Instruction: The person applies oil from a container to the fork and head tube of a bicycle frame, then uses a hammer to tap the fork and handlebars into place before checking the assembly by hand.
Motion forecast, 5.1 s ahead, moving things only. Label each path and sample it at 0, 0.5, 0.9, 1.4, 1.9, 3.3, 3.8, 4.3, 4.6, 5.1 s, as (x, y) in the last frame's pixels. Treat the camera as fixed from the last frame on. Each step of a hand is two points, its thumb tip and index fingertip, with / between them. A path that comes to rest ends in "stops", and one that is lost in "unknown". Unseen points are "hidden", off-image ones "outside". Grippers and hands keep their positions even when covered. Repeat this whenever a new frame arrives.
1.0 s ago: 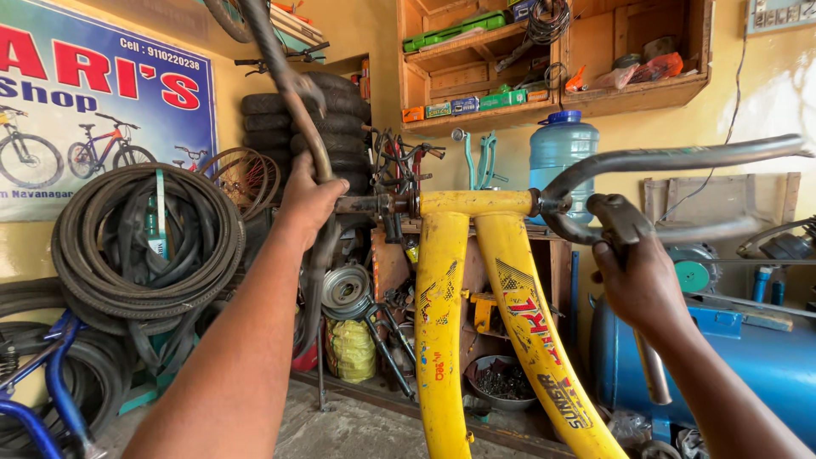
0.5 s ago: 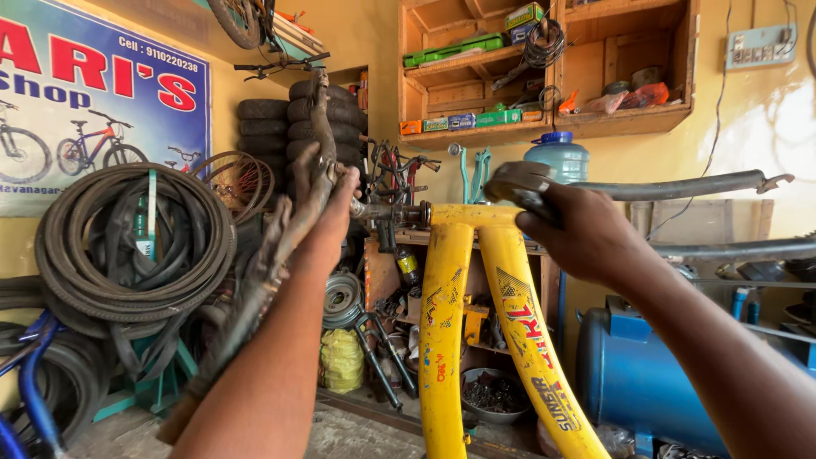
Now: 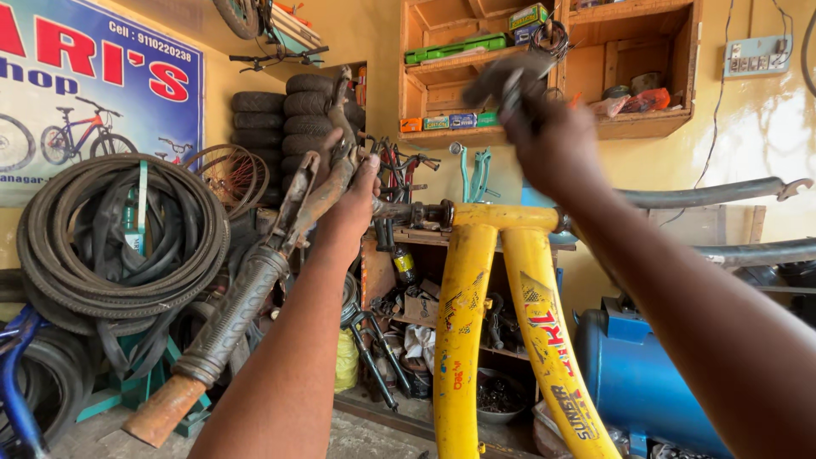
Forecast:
claw hammer: (520, 102) (475, 171) (489, 118) (468, 162) (465, 120) (474, 148) (465, 178) (482, 161) (471, 153) (465, 119)
rusty bicycle handlebar: (339, 176) (339, 176) (328, 173) (330, 146) (328, 182) (322, 161) (331, 152) (332, 155) (330, 151) (321, 180)
grey bicycle fork: (689, 222) (682, 227) (679, 225) (696, 219) (671, 226) (682, 225) (684, 230) (675, 223) (678, 225) (679, 232)
left hand: (373, 161)/(345, 133) (374, 158)/(344, 130) (371, 155)/(337, 130) (360, 152)/(343, 150) (365, 171)/(344, 163) (359, 161)/(345, 184) (363, 162)/(344, 181) (363, 171)/(334, 183) (362, 167)/(328, 178) (358, 167)/(332, 168)
right hand: (505, 112)/(510, 88) (468, 188)/(468, 185) (472, 150)/(475, 145) (454, 173)/(453, 160) (454, 139)/(454, 132) (463, 173)/(470, 175) (461, 194)/(465, 174) (471, 134)/(477, 131) (471, 126)/(473, 130) (447, 147)/(461, 154)

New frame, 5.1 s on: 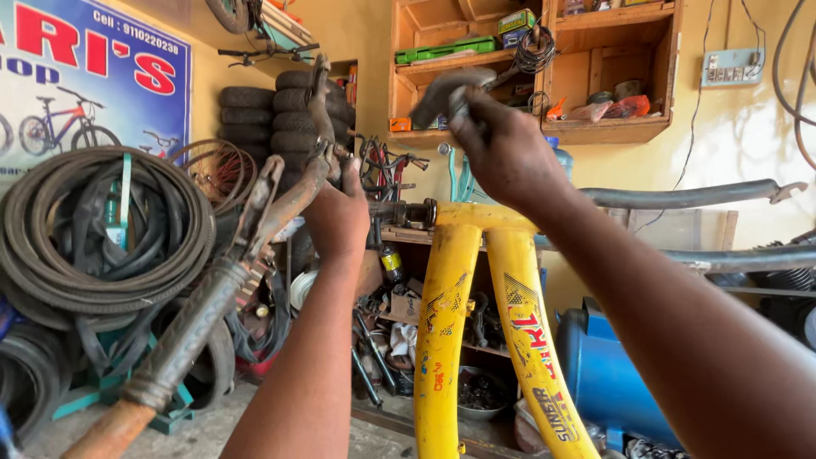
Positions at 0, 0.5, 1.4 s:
claw hammer: (464, 112) (444, 166) (452, 162)
rusty bicycle handlebar: (319, 172) (319, 207) (321, 220)
grey bicycle fork: (669, 227) (662, 194) (658, 192)
left hand: (356, 160)/(329, 160) (352, 200)/(361, 222) (346, 208)/(349, 204)
right hand: (446, 140)/(459, 147) (434, 175)/(449, 175) (451, 121)/(464, 142)

